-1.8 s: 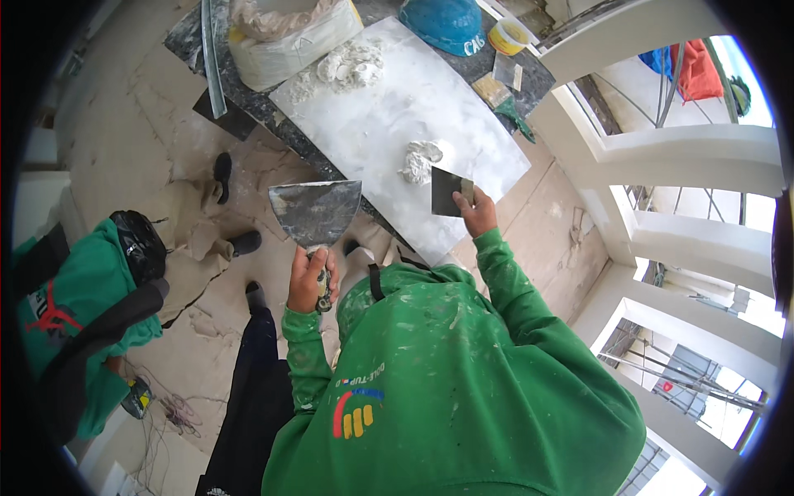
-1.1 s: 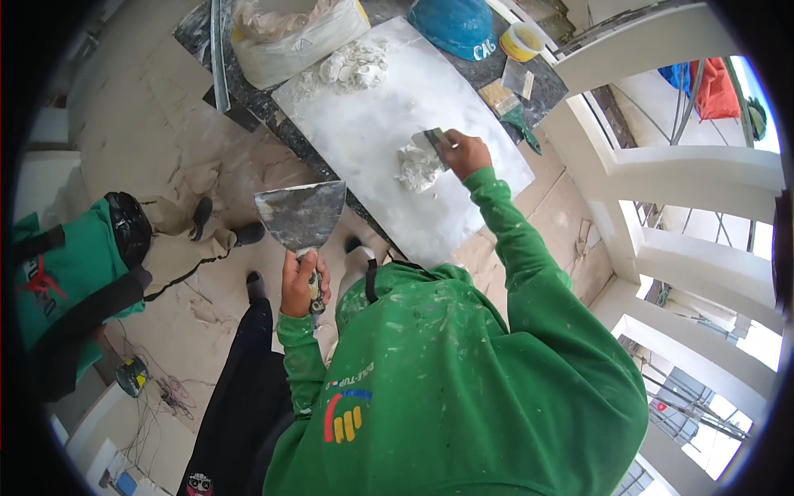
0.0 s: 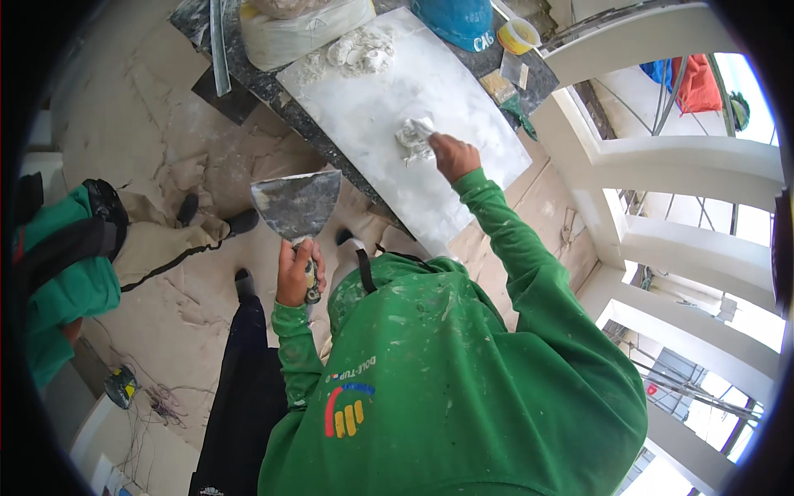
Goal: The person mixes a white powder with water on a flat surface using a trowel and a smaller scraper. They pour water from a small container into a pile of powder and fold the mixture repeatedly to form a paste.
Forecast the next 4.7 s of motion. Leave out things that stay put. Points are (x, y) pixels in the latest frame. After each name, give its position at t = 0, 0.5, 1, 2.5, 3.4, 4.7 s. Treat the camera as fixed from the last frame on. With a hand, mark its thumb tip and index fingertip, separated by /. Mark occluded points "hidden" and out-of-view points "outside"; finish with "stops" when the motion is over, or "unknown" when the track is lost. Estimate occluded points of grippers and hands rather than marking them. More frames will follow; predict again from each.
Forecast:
wide metal putty knife with handle: (298, 212) (302, 223) (326, 258) (350, 190) (473, 133) (353, 205)
small rectangular scraper: (424, 134) (466, 132) (392, 175) (473, 126) (514, 154) (436, 173)
left hand: (307, 242)/(310, 237) (315, 249)/(316, 247) (350, 276)/(350, 278) (351, 222)/(351, 220) (477, 195)/(463, 173) (357, 237)/(356, 229)
right hand: (437, 147)/(433, 139) (474, 127)/(477, 123) (388, 169)/(370, 175) (483, 132)/(490, 129) (512, 195)/(511, 173) (437, 189)/(427, 172)

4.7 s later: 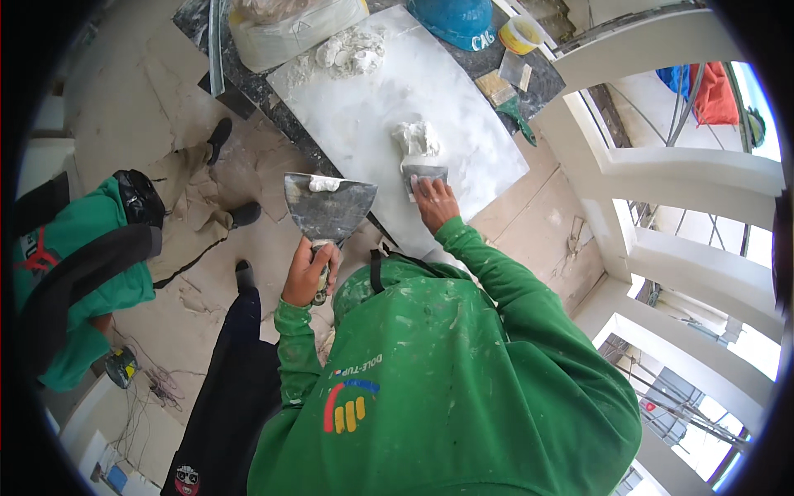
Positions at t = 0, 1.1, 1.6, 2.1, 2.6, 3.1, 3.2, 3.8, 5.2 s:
wide metal putty knife with handle: (329, 215) (401, 211) (301, 211) (337, 218) (418, 209) (273, 252) (268, 248) (313, 253) (421, 291)
small rectangular scraper: (424, 181) (448, 207) (452, 170) (446, 197) (478, 221) (428, 187) (418, 179) (414, 212) (533, 179)
left hand: (330, 247)/(332, 237) (357, 238)/(385, 229) (298, 248)/(319, 225) (332, 255)/(343, 234) (378, 245)/(404, 229) (286, 283)/(297, 248) (281, 285)/(291, 252) (304, 297)/(316, 266) (413, 343)/(429, 313)
right hand: (425, 197)/(416, 180) (448, 228)/(438, 193) (462, 191)/(446, 170) (463, 201)/(447, 197) (476, 239)/(473, 204) (440, 204)/(430, 184) (426, 195)/(417, 177) (429, 224)/(415, 211) (587, 206)/(558, 174)

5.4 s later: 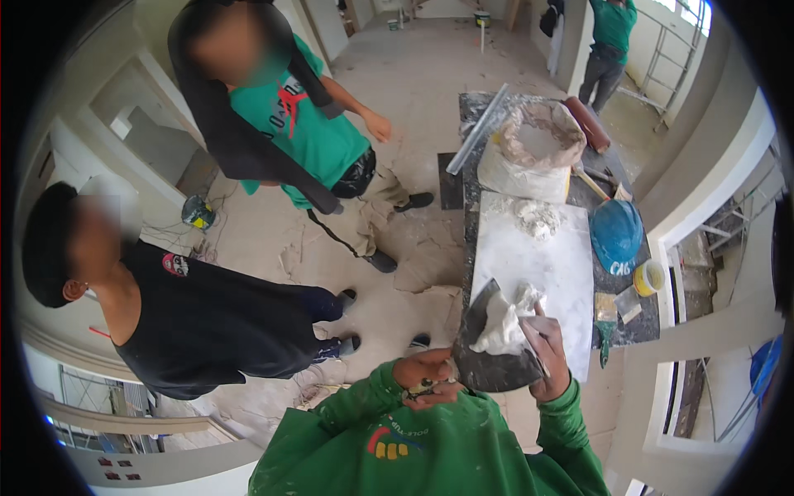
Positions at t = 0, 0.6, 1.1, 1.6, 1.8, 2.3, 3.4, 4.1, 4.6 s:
wide metal putty knife with handle: (494, 350) (498, 295) (460, 311) (445, 361) (448, 350) (460, 385) outside outside outside
small rectangular scraper: (533, 337) (549, 327) (486, 337) (453, 382) (474, 412) (473, 459) outside outside outside
left hand: (442, 364)/(472, 355) (457, 320)/(485, 312) (435, 306)/(459, 290) (415, 326)/(429, 356) (412, 313)/(432, 340) (427, 354)/(446, 377) outside outside outside
right hand: (525, 360)/(521, 327) (542, 347)/(551, 322) (515, 338)/(509, 323) (422, 391)/(481, 366) (451, 417)/(489, 404) (497, 478)/(505, 465) outside outside outside

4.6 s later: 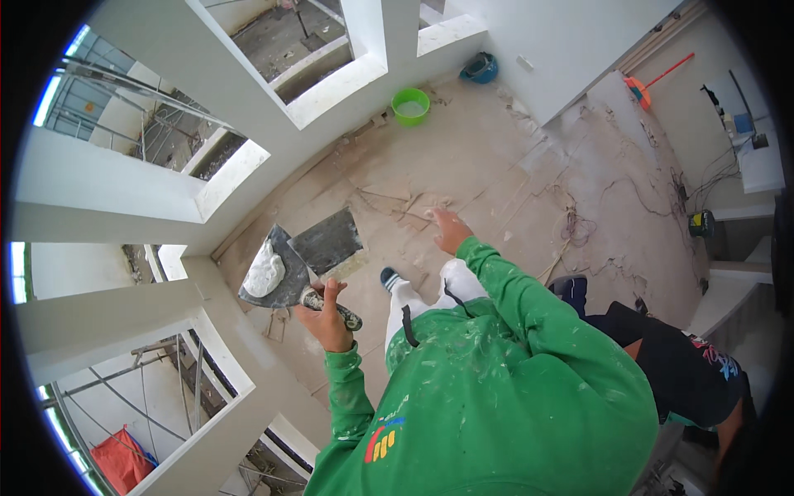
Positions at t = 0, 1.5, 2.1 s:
wide metal putty knife with handle: (278, 274) (314, 227) (326, 209)
small rectangular scraper: (330, 246) (354, 225) (367, 216)
left hand: (331, 282)/(315, 281) (343, 247)/(335, 238) (355, 236)/(346, 222)
right hand: (432, 239)/(427, 219) (441, 260)/(438, 240) (460, 217)/(476, 205)

